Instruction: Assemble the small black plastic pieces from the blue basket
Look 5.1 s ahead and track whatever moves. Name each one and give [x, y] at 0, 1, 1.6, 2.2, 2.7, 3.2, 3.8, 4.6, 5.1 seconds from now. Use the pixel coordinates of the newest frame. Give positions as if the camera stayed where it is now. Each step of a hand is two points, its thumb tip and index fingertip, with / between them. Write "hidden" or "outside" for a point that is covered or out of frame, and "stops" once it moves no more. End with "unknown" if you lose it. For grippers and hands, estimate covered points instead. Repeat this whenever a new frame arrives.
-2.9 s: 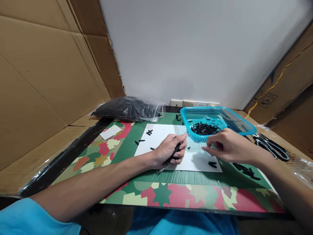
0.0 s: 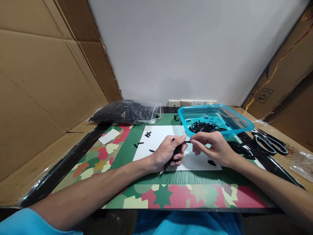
bunch of small black plastic pieces: [175, 152] [175, 152] [175, 161] [179, 161] [175, 159] [174, 155] stops
left hand: [187, 135]/[183, 151] [186, 134]/[182, 151] [193, 145]/[182, 155] [196, 160]/[184, 160] [190, 140]/[180, 155] [185, 136]/[180, 154] stops
right hand: [193, 142]/[191, 146] [195, 143]/[193, 144] [192, 143]/[186, 141] [189, 146]/[185, 150] [195, 136]/[196, 139] [190, 140]/[192, 143] [192, 143]/[188, 135] [192, 143]/[190, 141] [193, 142]/[190, 144]

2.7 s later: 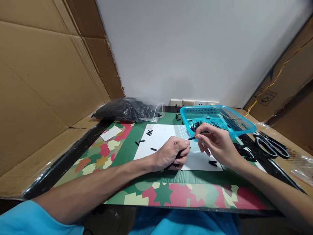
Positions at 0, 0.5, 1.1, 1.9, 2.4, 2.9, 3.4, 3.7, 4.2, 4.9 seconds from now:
bunch of small black plastic pieces: [176, 157] [176, 153] [176, 151] stops
small black plastic piece: [191, 138] [189, 140] [189, 139] [189, 139] [189, 139] [189, 139] [204, 126] [205, 122] [199, 128] [197, 135]
left hand: [192, 140]/[182, 154] [186, 135]/[182, 153] [186, 136]/[181, 152] [187, 136]/[181, 152] [187, 136]/[181, 152] [187, 137]/[182, 153] [185, 133]/[182, 151] stops
right hand: [197, 136]/[198, 139] [191, 140]/[194, 142] [193, 142]/[190, 134] [194, 142]/[191, 140] [195, 142]/[191, 144] [194, 143]/[191, 142] [208, 128]/[205, 130] [208, 124]/[207, 127] [203, 130]/[200, 133] [204, 135]/[198, 137]

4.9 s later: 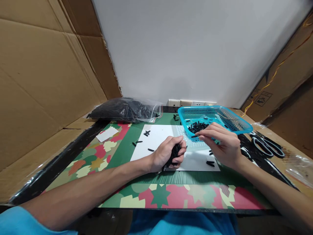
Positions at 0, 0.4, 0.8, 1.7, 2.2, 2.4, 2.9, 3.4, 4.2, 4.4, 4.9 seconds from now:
bunch of small black plastic pieces: [175, 152] [175, 152] [175, 152] [174, 154] [169, 147] [164, 138] [155, 135] [158, 150] [166, 151] stops
small black plastic piece: [195, 136] [197, 132] [196, 132] [187, 141] [179, 145] [176, 146] [175, 150] [180, 151] [187, 143] [186, 144] [186, 141]
left hand: [184, 134]/[180, 152] [184, 134]/[180, 152] [185, 135]/[180, 153] [187, 139]/[179, 153] [179, 130]/[174, 143] [170, 122]/[165, 133] [169, 115]/[163, 129] [182, 136]/[170, 153] [184, 141]/[185, 157] [184, 143]/[184, 157] [184, 139]/[181, 152]
right hand: [202, 136]/[196, 138] [202, 133]/[199, 134] [201, 133]/[199, 135] [192, 141]/[189, 139] [191, 147]/[185, 148] [186, 151]/[178, 149] [185, 151]/[180, 152] [199, 163]/[184, 162] [205, 156]/[193, 150] [201, 151]/[192, 149] [197, 148]/[191, 147]

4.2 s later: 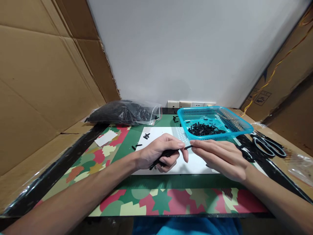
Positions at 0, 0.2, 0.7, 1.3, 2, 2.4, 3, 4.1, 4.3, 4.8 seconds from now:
bunch of small black plastic pieces: [166, 155] [168, 156] [168, 154] [169, 158] [168, 164] [169, 165] [170, 165] [168, 166] [168, 165] [171, 160]
small black plastic piece: [188, 147] [187, 147] [186, 144] [186, 149] [186, 153] [185, 155] [184, 156] [184, 156] [184, 154] hidden
left hand: [185, 144]/[187, 161] [185, 146]/[186, 161] [184, 142]/[182, 156] [187, 146]/[180, 159] [188, 149]/[179, 163] [188, 148]/[179, 163] [190, 152]/[175, 164] [187, 152]/[172, 163] [186, 150]/[174, 161] [178, 132]/[177, 158]
right hand: [207, 160]/[194, 153] [203, 155]/[193, 153] [198, 151]/[192, 150] [197, 156]/[189, 157] [199, 160]/[191, 160] [197, 161]/[190, 164] [197, 162]/[193, 170] [193, 161]/[194, 167] [195, 160]/[189, 164] [190, 146]/[184, 144]

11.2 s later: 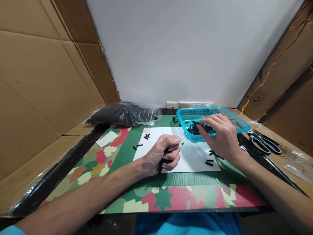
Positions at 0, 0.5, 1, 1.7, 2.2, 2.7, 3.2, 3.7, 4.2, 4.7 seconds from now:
bunch of small black plastic pieces: [165, 155] [164, 159] [165, 154] [162, 153] [162, 150] stops
left hand: [181, 140]/[168, 149] [182, 144]/[167, 155] [179, 135]/[175, 148] [179, 141]/[190, 140] [174, 139]/[186, 139] [173, 138]/[179, 142] [172, 137]/[178, 141] [173, 138]/[179, 142] [172, 137]/[176, 141] [172, 135]/[167, 141]
right hand: [200, 127]/[198, 126] [182, 150]/[179, 152] [183, 152]/[184, 149] [185, 149]/[187, 150] [187, 149]/[188, 149] [187, 151]/[187, 148] [187, 149]/[186, 147] [188, 148]/[187, 148] [188, 148]/[187, 147] [195, 149]/[193, 152]

